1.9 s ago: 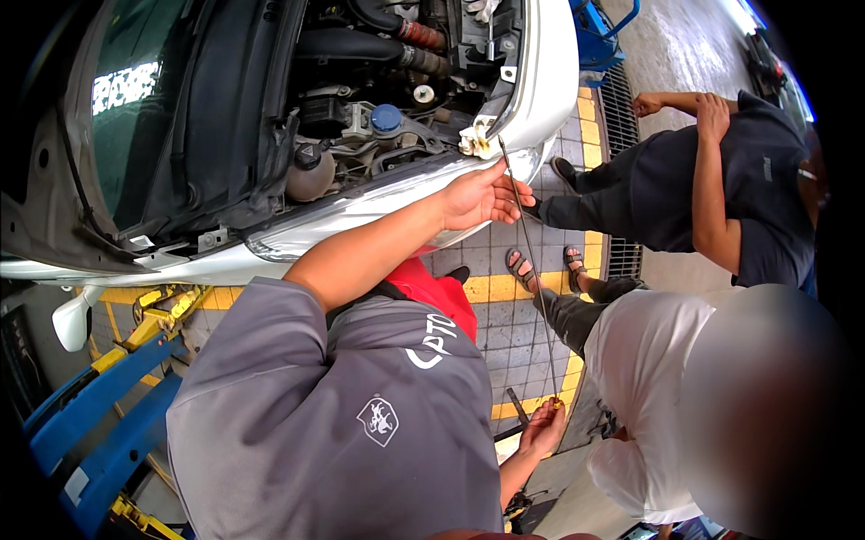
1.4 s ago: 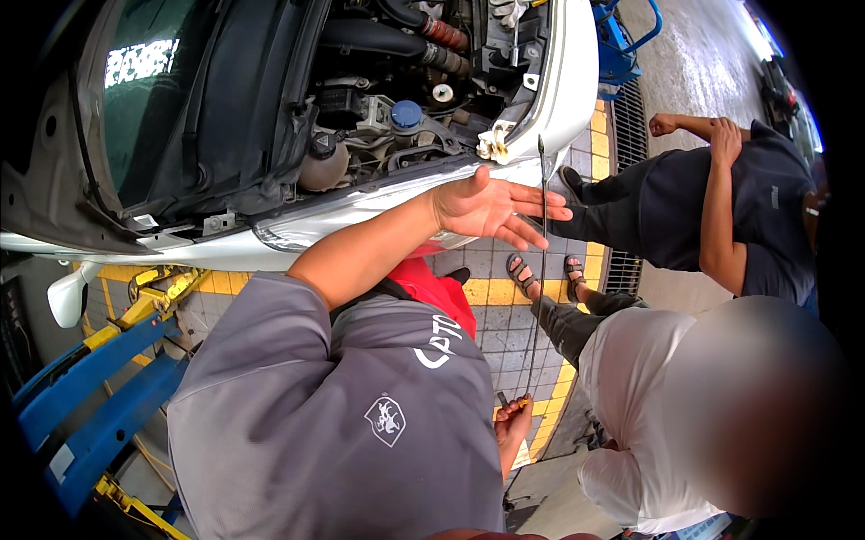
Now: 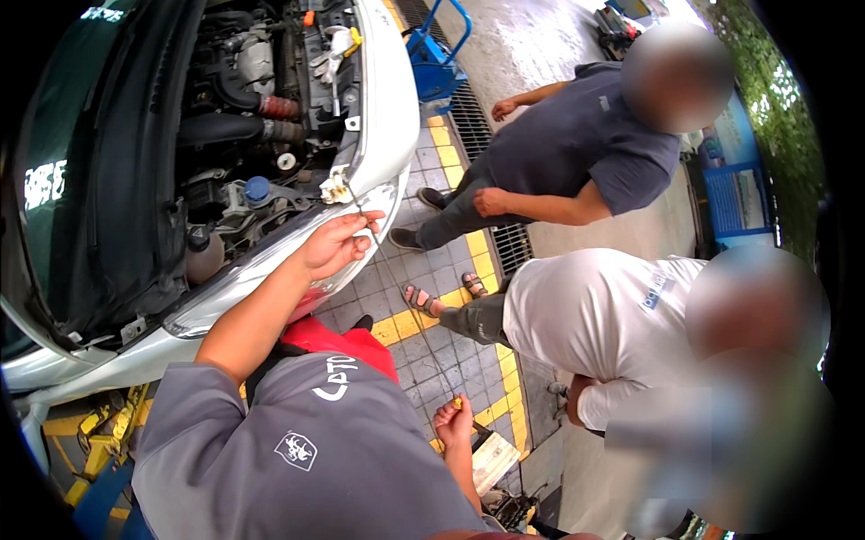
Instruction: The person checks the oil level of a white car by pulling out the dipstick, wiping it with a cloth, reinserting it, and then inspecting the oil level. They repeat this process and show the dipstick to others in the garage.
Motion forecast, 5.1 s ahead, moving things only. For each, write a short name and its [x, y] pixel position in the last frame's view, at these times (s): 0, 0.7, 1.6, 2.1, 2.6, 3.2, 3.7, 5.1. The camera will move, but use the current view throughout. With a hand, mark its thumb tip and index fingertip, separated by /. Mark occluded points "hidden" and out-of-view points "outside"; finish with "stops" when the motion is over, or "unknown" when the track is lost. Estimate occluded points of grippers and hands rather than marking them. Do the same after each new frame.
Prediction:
oil dipstick with yellow handle: [409, 294] [401, 271] [427, 265] [433, 246] [431, 247] [377, 178] [368, 191] [391, 220]
left hand: [362, 219]/[381, 217] [326, 200]/[353, 205] [323, 192]/[350, 212] [310, 219]/[397, 201] [303, 221]/[400, 207] [194, 398]/[118, 252] unknown
right hand: [463, 394]/[458, 407] [480, 366]/[472, 372] [526, 326]/[516, 330] [509, 326]/[503, 336] [506, 335]/[500, 346] [430, 259]/[431, 275] [433, 248]/[433, 263] [495, 314]/[481, 321]

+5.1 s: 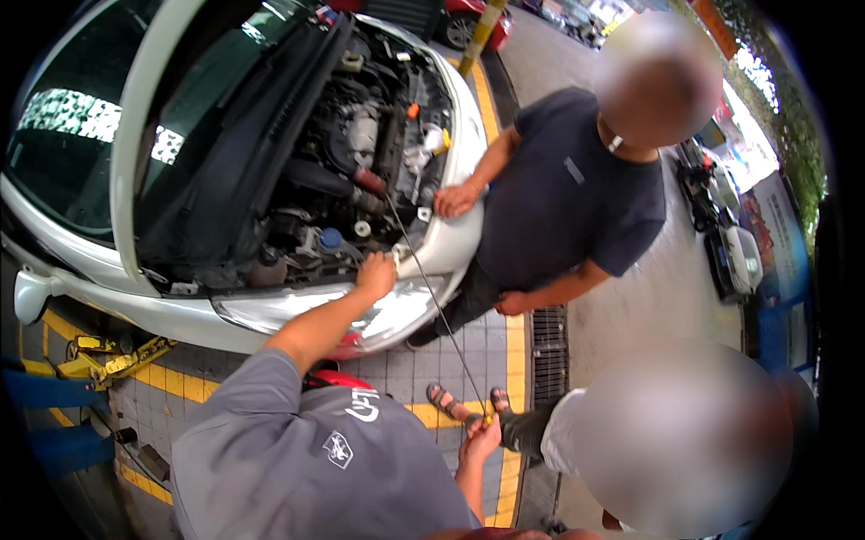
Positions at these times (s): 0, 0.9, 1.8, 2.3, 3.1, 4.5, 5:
oil dipstick with yellow handle: [437, 306] [412, 291] [405, 332] [391, 337] [378, 328] [379, 326] [374, 331]
oil-stained white cloth: [396, 255] [286, 211] [327, 217] [313, 220] [301, 206] [293, 226] [292, 219]
left hand: [396, 274]/[390, 264] [275, 217]/[276, 218] [317, 215]/[332, 210] [314, 215]/[316, 212] [293, 206]/[303, 196] [287, 223]/[292, 217] [283, 218]/[294, 207]
right hand: [499, 418]/[485, 420] [493, 392]/[483, 398] [491, 415]/[474, 421] [471, 431]/[473, 433] [459, 426]/[461, 422] [479, 422]/[481, 421] [474, 419]/[459, 434]

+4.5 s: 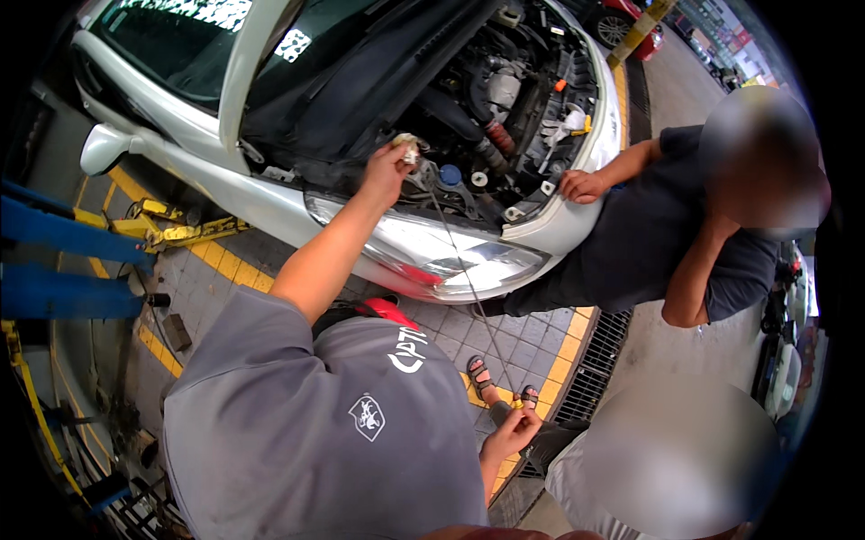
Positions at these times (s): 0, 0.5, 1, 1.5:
right hand: [520, 411]/[523, 410] [516, 405]/[495, 415] [517, 410]/[511, 414] [510, 402]/[498, 409]

